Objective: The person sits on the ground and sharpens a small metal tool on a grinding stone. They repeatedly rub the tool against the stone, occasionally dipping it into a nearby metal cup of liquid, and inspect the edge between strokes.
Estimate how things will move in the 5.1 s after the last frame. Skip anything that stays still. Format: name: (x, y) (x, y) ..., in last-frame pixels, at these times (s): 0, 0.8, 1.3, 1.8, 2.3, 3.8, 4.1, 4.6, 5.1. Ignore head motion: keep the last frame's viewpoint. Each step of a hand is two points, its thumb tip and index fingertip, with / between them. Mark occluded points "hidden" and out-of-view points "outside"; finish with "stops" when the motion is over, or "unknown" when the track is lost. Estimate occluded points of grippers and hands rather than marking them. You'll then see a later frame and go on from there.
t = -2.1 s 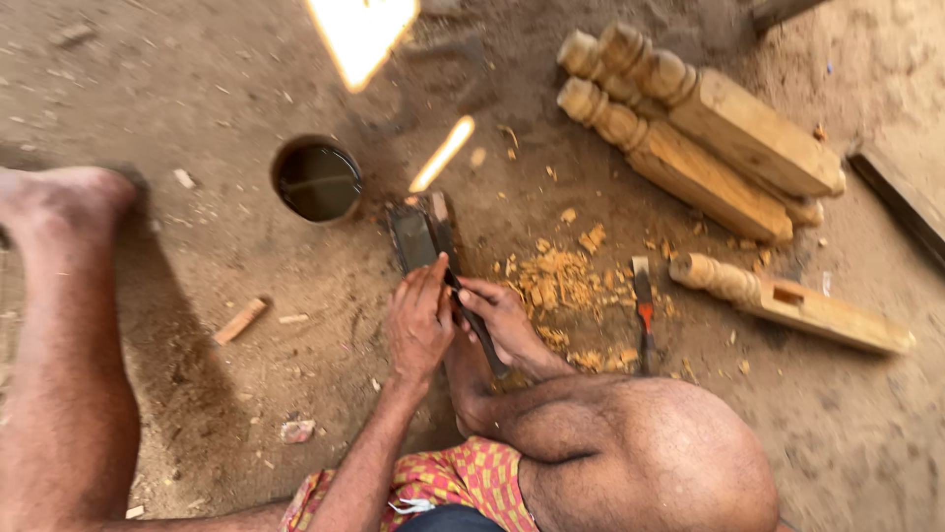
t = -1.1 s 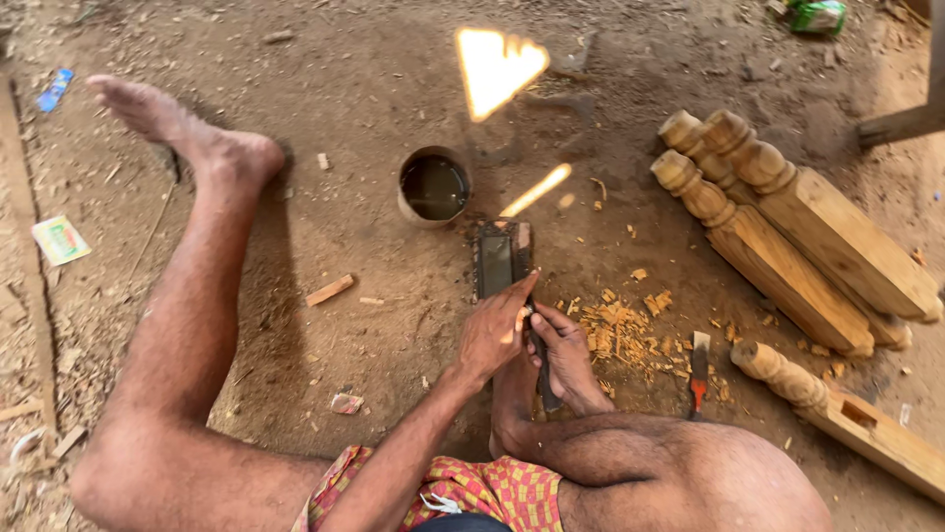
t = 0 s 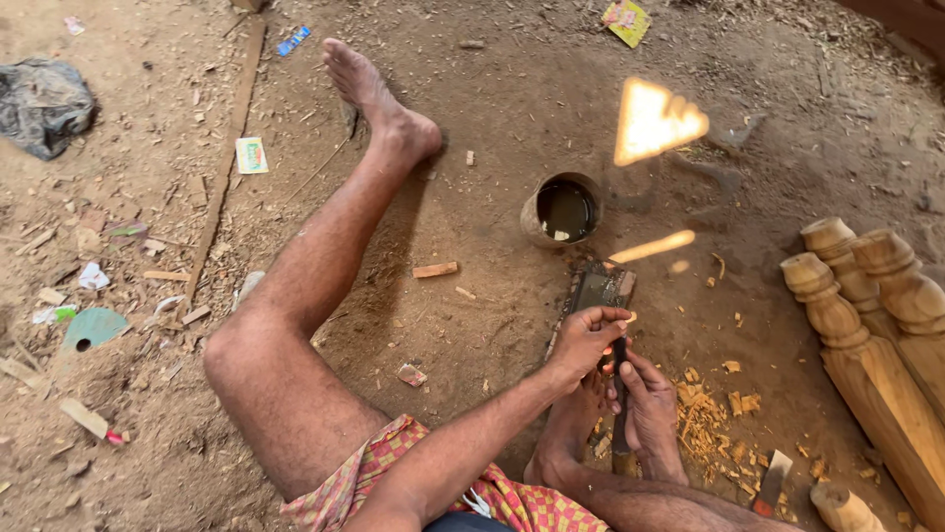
dark steel chisel with wooden handle: (622, 402) (615, 400) (687, 376) (693, 378) (701, 362) (677, 355) (666, 356) (671, 338) (678, 334)
left hand: (622, 323)/(629, 317) (597, 306)/(598, 308) (605, 377)/(598, 330) (614, 401)/(608, 326) (620, 396)/(610, 339) (594, 385)/(585, 317) (595, 386)/(590, 319) (597, 370)/(598, 294) (599, 364)/(602, 291)
right hand: (627, 369)/(622, 349) (619, 361)/(616, 343) (619, 334)/(622, 325) (635, 325)/(629, 326) (620, 338)/(624, 346) (612, 323)/(613, 321) (606, 330)/(596, 315) (611, 315)/(614, 311) (615, 307)/(619, 308)

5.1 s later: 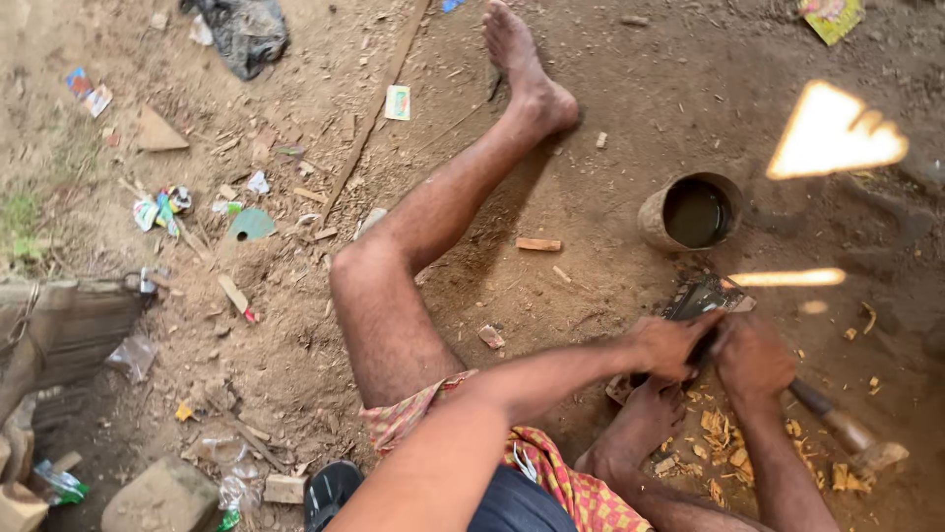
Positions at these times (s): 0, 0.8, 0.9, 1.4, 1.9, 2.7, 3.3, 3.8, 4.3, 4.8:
dark steel chisel with wooden handle: (789, 383) (748, 430) (783, 393) (781, 400) (797, 395) (770, 455) (822, 414) stops
left hand: (683, 387)/(708, 313) (666, 409)/(688, 334) (687, 387)/(709, 316) (677, 406)/(686, 338) (686, 400)/(685, 351) (669, 430)/(672, 360) (682, 407)/(718, 334) (696, 416)/(723, 336) stops
right hand: (719, 333)/(722, 336) (691, 363)/(696, 357) (711, 347)/(718, 343) (718, 345)/(719, 345) (722, 340)/(725, 343) (699, 378)/(702, 381) (751, 347)/(746, 345) (750, 344)/(752, 351) (750, 341)/(750, 345) (745, 341)/(752, 343)

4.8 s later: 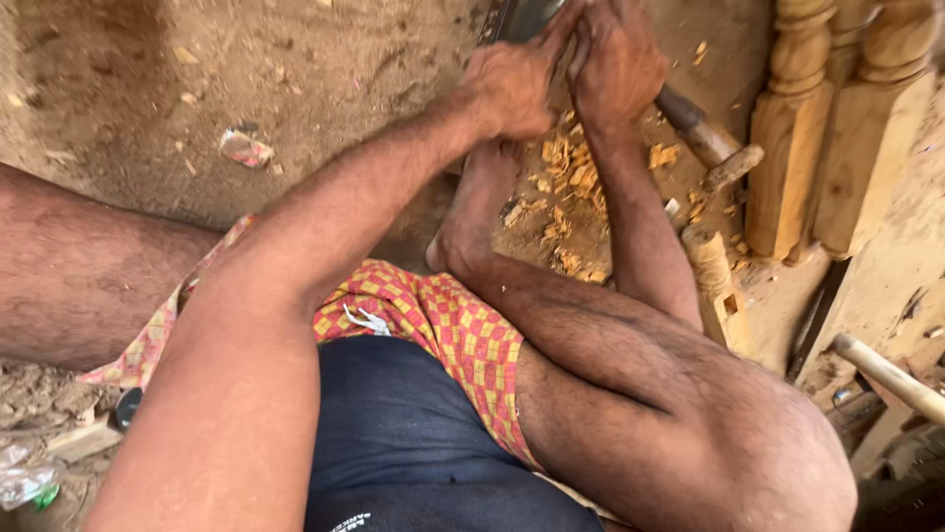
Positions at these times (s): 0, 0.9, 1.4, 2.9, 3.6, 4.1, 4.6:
dark steel chisel with wooden handle: (659, 96) (632, 108) (627, 97) (602, 73) (579, 161) stops
left hand: (529, 136)/(551, 16) (517, 132)/(528, 37) (511, 120)/(523, 25) (495, 122)/(510, 0) (498, 176)/(477, 69) (499, 179)/(487, 71) (492, 172)/(492, 71)
right hand: (578, 24)/(586, 23) (568, 55)/(567, 46) (549, 40)/(558, 42) (531, 15)/outside (505, 108)/(506, 98) (503, 108)/(510, 103) (506, 101)/(513, 102)

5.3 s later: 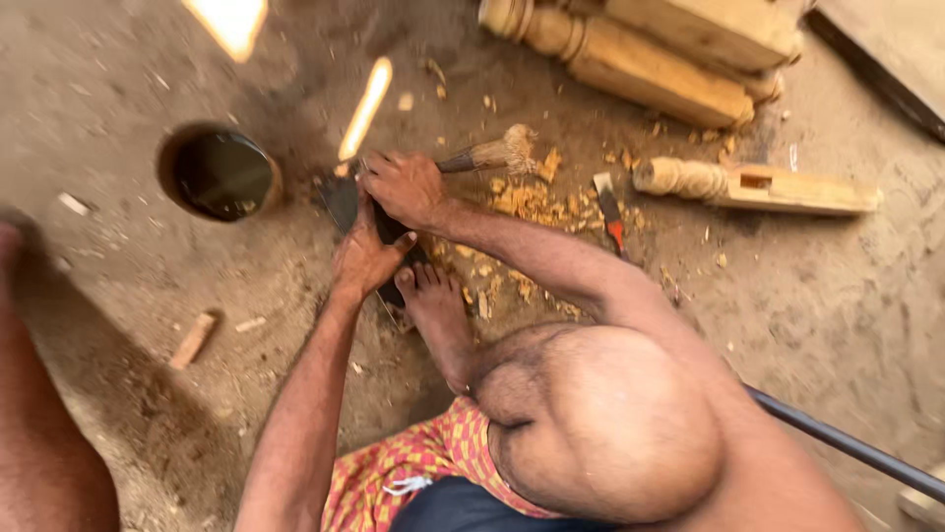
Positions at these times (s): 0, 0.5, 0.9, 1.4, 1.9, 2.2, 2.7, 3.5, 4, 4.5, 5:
dark steel chisel with wooden handle: (442, 166) (462, 248) (439, 263) (434, 259) (435, 260) (437, 262) (439, 265) (439, 260) (437, 259) (433, 283) (445, 284)
left hand: (412, 252)/(352, 188) (389, 243)/(393, 229) (380, 231)/(377, 206) (379, 225)/(364, 194) (369, 211)/(370, 196) (375, 211)/(393, 206) (377, 216)/(400, 211) (376, 214)/(395, 211) (378, 212)/(398, 208) (390, 238)/(399, 232) (424, 245)/(433, 245)
right hand: (375, 191)/(370, 180) (408, 245)/(406, 247) (410, 226)/(406, 230) (410, 211)/(405, 218) (410, 219)/(404, 222) (412, 219)/(407, 224) (413, 221)/(406, 227) (416, 218)/(409, 225) (415, 216)/(406, 225) (417, 253)/(397, 233) (442, 249)/(426, 249)

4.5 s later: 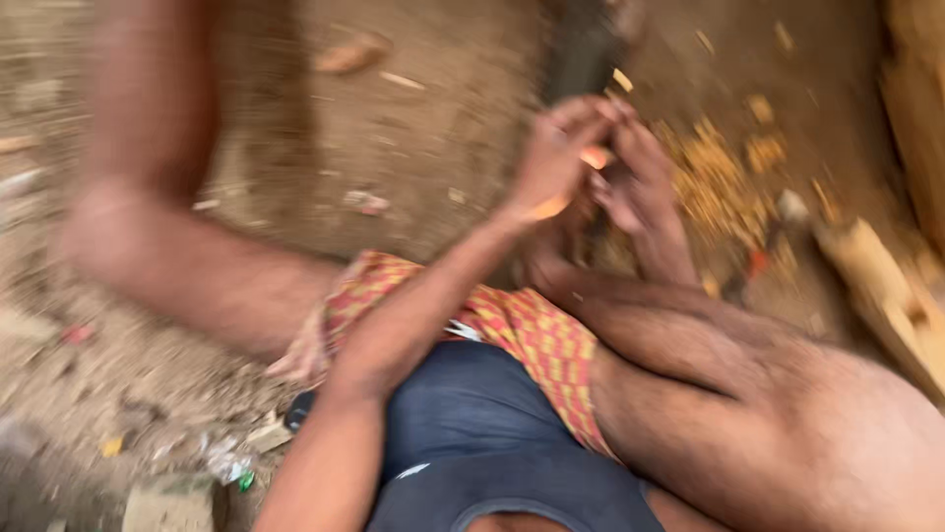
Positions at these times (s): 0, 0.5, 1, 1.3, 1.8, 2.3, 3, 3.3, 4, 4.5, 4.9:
dark steel chisel with wooden handle: (596, 183) (609, 193) (613, 190) (638, 175) (726, 137) (715, 138) (663, 191) (689, 127) (666, 172) (667, 154) (638, 182)
left hand: (602, 108)/(613, 109) (628, 142)/(631, 148) (629, 154)/(619, 132) (594, 154)/(586, 111) (597, 183)/(618, 86) (614, 192)/(611, 83) (576, 213)/(567, 118) (587, 173)/(585, 73) (582, 204)/(573, 100) (569, 196)/(560, 106) (566, 197)/(549, 108)
right hand: (608, 143)/(603, 109) (637, 158)/(615, 146) (637, 156)/(621, 148) (638, 133)/(635, 131) (647, 79)/(646, 80) (630, 94)/(632, 94) (590, 133)/(598, 131) (610, 84)/(615, 87) (595, 123)/(593, 113) (590, 120)/(589, 102) (572, 131)/(572, 113)

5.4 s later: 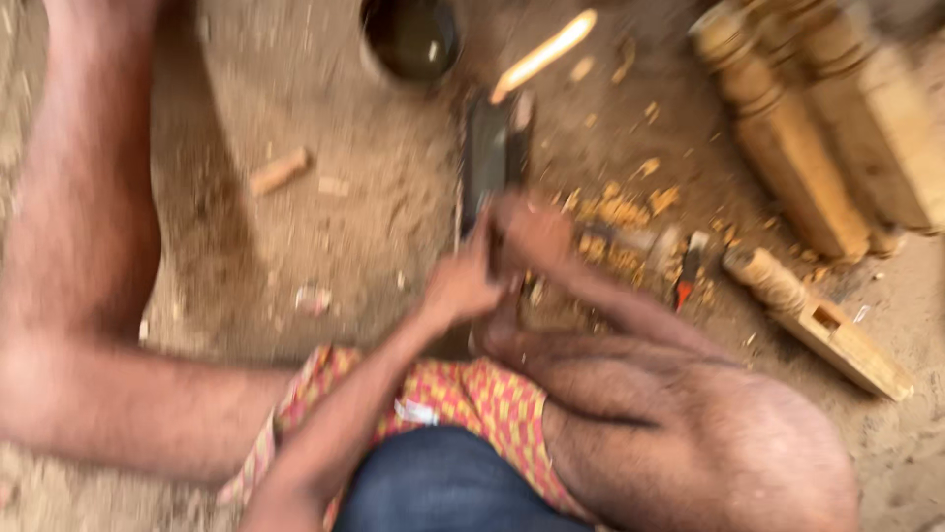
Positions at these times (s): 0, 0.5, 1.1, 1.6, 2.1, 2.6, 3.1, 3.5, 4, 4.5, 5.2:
dark steel chisel with wooden handle: (576, 229) (596, 212) (622, 151) (626, 136) (595, 171) (583, 175) (583, 182) (577, 178) (570, 176) (557, 174) (554, 239)
left hand: (514, 257)/(481, 183) (517, 247)/(487, 179) (527, 218)/(511, 129) (536, 200)/(522, 112) (533, 215)/(529, 129) (516, 213)/(523, 145) (520, 201)/(521, 133) (516, 207)/(517, 141) (507, 202)/(507, 133) (493, 207)/(497, 135) (495, 254)/(485, 180)
right hand: (509, 203)/(504, 186) (519, 188)/(523, 186) (538, 130)/(542, 136) (544, 110)/(547, 113) (548, 144)/(543, 153) (540, 145)/(533, 136) (542, 143)/(534, 143) (536, 148)/(534, 146) (530, 147)/(530, 149) (522, 155)/(520, 157) (510, 196)/(498, 190)

